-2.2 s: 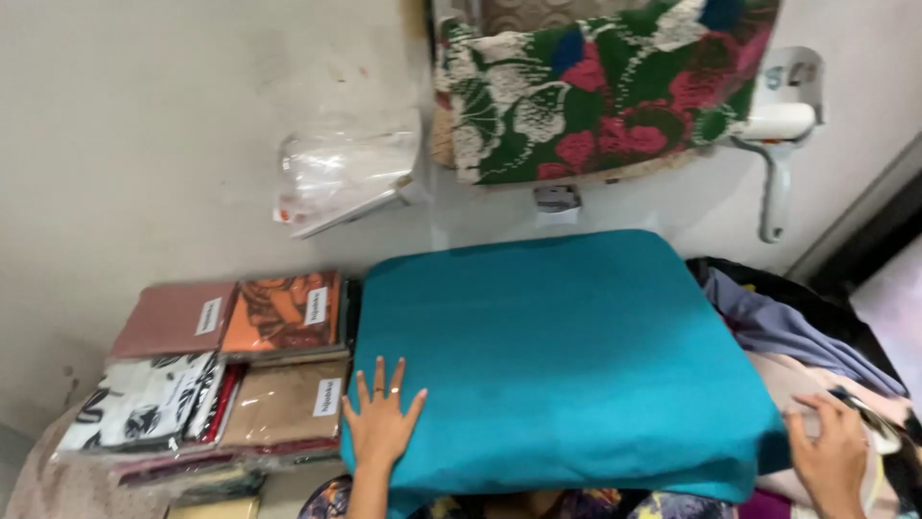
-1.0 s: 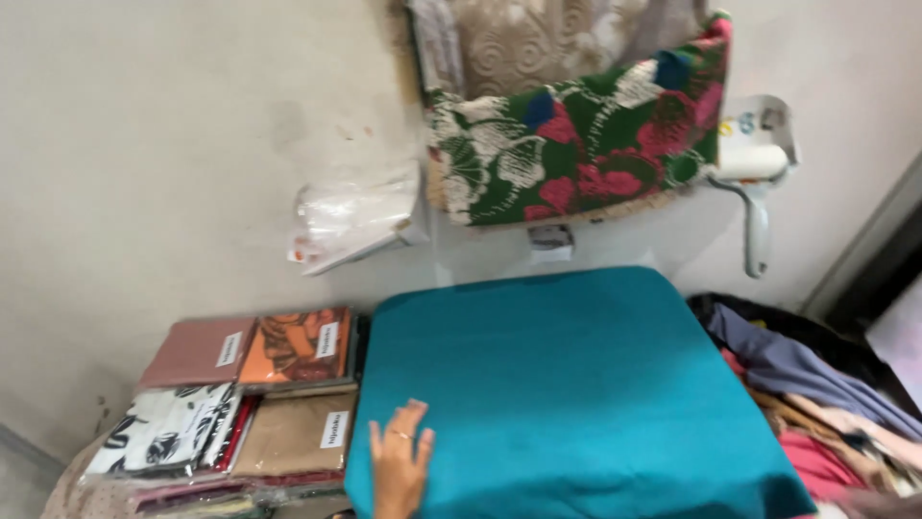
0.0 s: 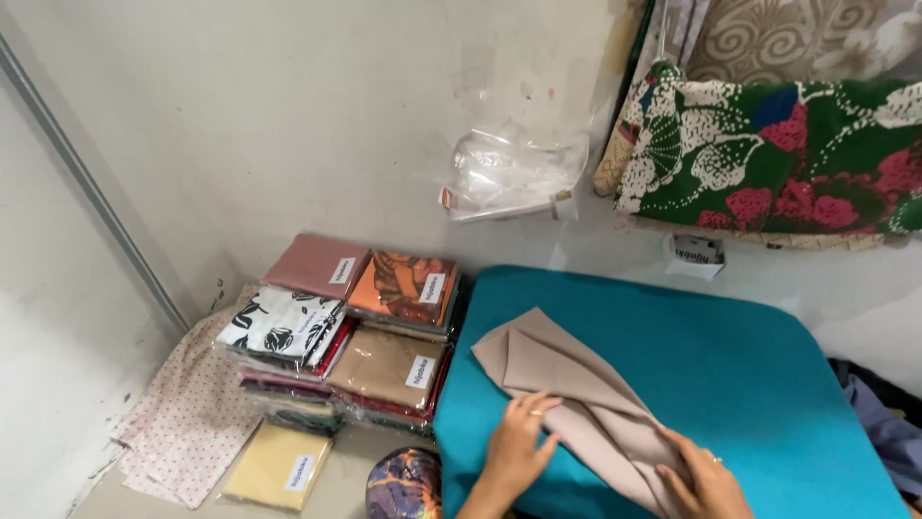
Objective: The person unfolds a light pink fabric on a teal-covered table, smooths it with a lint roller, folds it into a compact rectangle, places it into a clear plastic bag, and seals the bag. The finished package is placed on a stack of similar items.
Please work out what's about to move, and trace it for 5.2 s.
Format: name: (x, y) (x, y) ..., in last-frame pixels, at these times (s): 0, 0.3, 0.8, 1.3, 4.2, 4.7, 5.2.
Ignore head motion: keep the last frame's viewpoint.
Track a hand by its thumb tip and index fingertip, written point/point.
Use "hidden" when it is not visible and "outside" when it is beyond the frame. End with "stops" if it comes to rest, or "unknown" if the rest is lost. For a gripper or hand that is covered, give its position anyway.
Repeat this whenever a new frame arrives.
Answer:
light pink fabric: (583, 404) (581, 412) (616, 428) (701, 423) (636, 411) (646, 442) (635, 440)
left hand: (553, 439)/(558, 403) (557, 404)/(564, 384) (498, 359)/(507, 340) (473, 285)/(501, 268) (441, 478)/(456, 468) (422, 518)/outside outside
right hand: (659, 469)/(661, 429) (655, 487)/(649, 456) outside/(770, 501) unknown

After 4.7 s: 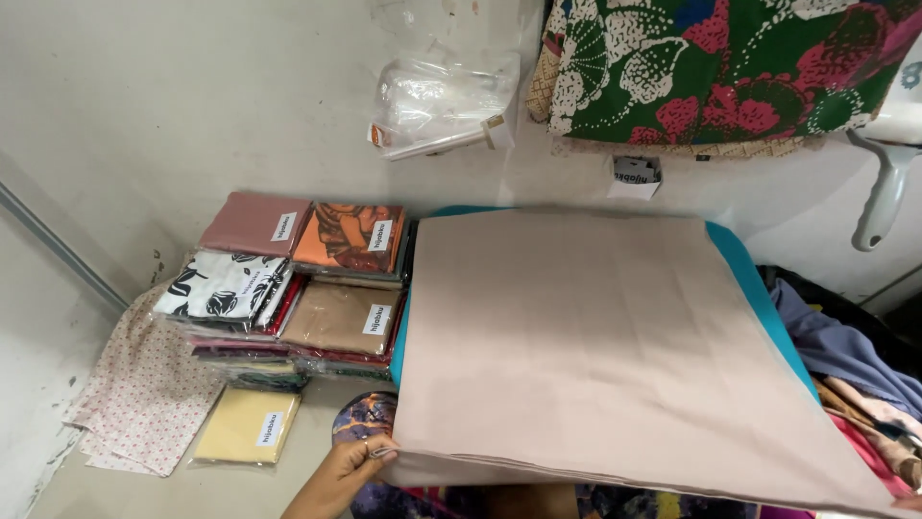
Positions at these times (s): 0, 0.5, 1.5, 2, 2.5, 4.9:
light pink fabric: (598, 353) (588, 350) (572, 311) (576, 297) (559, 296) (576, 325)
lint roller with grey handle: (890, 159) (890, 159) hidden hidden hidden (559, 219)
left hand: (391, 454)/(401, 463) (398, 487)/(418, 454) (481, 268)/(471, 244) (434, 231)/(433, 227) (488, 285)/(486, 266) unknown

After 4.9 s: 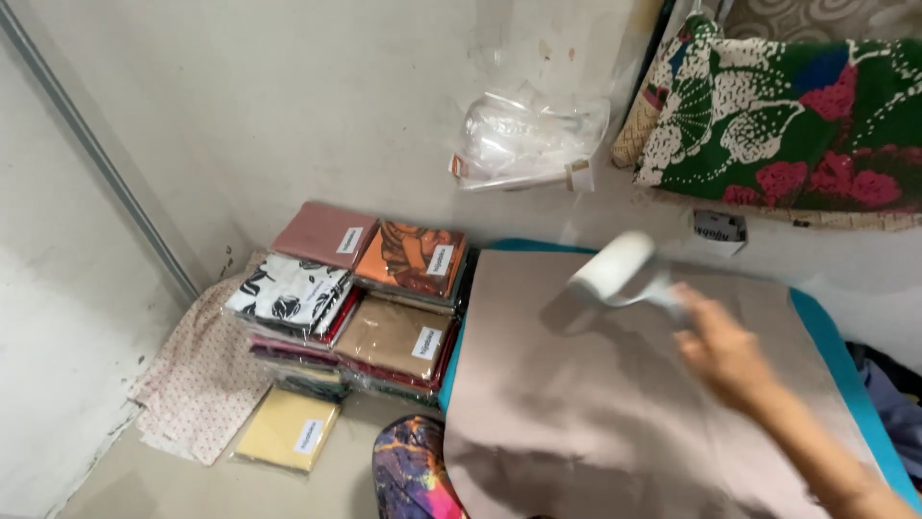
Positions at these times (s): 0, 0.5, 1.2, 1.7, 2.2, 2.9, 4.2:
lint roller with grey handle: (631, 283) (531, 312) (567, 318) (592, 283) (656, 287) (764, 305) (556, 261)
right hand: (690, 345)/(683, 294) (560, 344)/(546, 316) (584, 354)/(580, 324) (603, 319)/(603, 297) (661, 326)/(666, 301) (766, 341)/(771, 319) (588, 297)/(584, 259)

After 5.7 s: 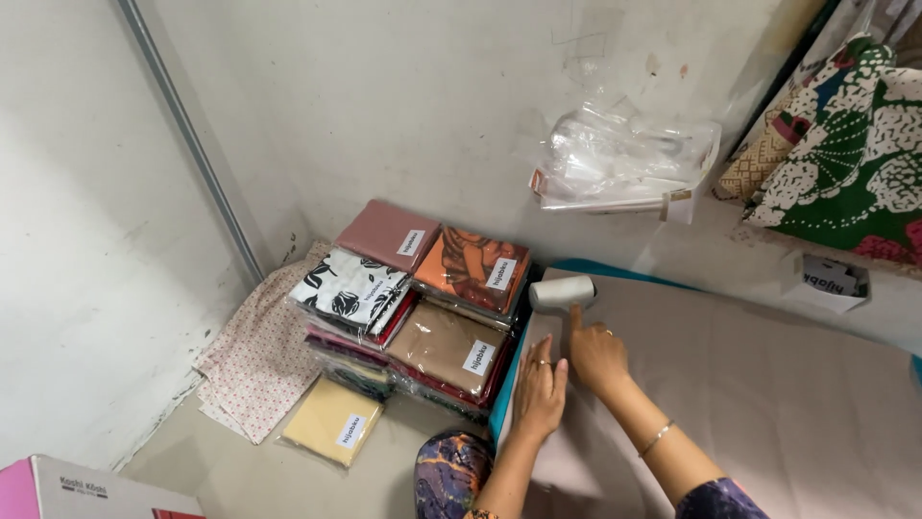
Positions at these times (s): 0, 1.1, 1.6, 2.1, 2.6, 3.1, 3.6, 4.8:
lint roller with grey handle: (568, 300) (631, 300) (665, 372) (709, 398) (717, 347) (731, 360) hidden (916, 389)
left hand: (563, 363)/(548, 336) (579, 376)/(564, 341) (582, 379)/(566, 345) (648, 340)/(629, 286) (605, 388)/(581, 352) (605, 387)/(582, 351) (597, 378)/(575, 341) (597, 379)/(571, 341)
right hand: (580, 345)/(582, 302) (647, 339)/(647, 304) (685, 425)/(684, 380) (726, 456)/(731, 408) (730, 384)/(734, 359) (743, 412)/(744, 375) unknown

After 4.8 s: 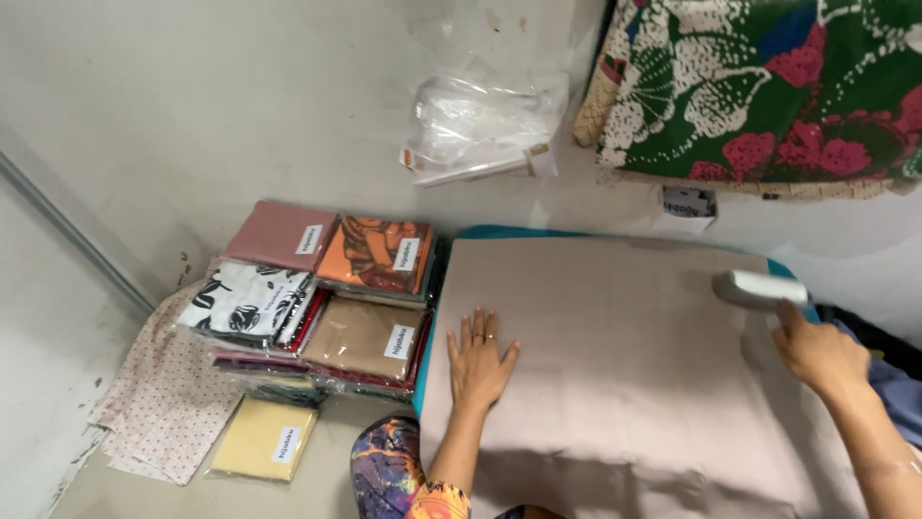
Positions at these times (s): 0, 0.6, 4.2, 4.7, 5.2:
light pink fabric: (619, 378) (619, 378) (639, 412) (659, 425) (647, 342)
lint roller with grey handle: (769, 296) (509, 348) hidden hidden hidden
left hand: (515, 343)/(488, 313) (461, 336)/(448, 313) outside outside/(445, 512) (465, 307)/(460, 302)
right hand: (783, 335)/(783, 310) (553, 383)/(539, 348) unknown

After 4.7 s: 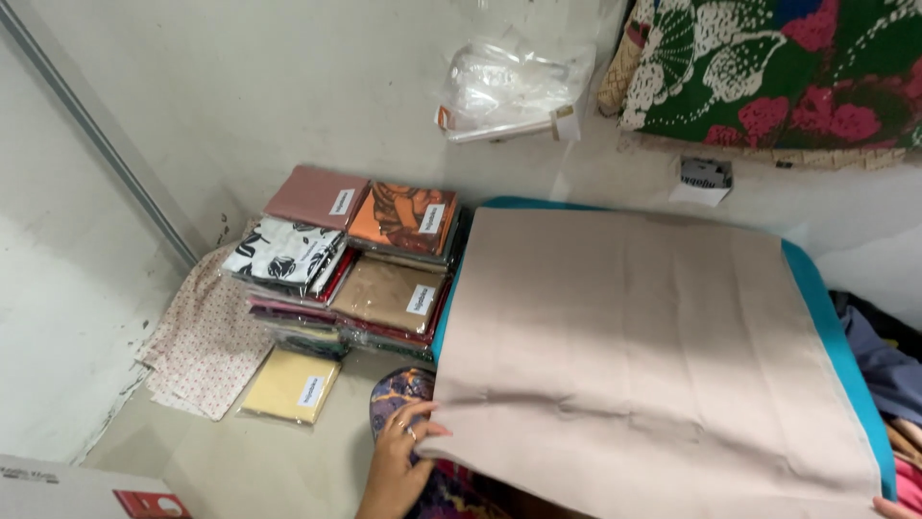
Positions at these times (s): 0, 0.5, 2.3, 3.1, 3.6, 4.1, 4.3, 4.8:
light pink fabric: (641, 353) (642, 302) (626, 313) (636, 300) stops
lint roller with grey handle: hidden hidden hidden outside (915, 201) (836, 225) (583, 341) (516, 267)
left hand: (428, 458)/(446, 437) (474, 266)/(471, 262) (434, 370)/(421, 349) (570, 338)/(558, 308) (512, 325)/(502, 298) (473, 296)/(475, 276) (456, 293)/(470, 271) (480, 292)/(469, 268)

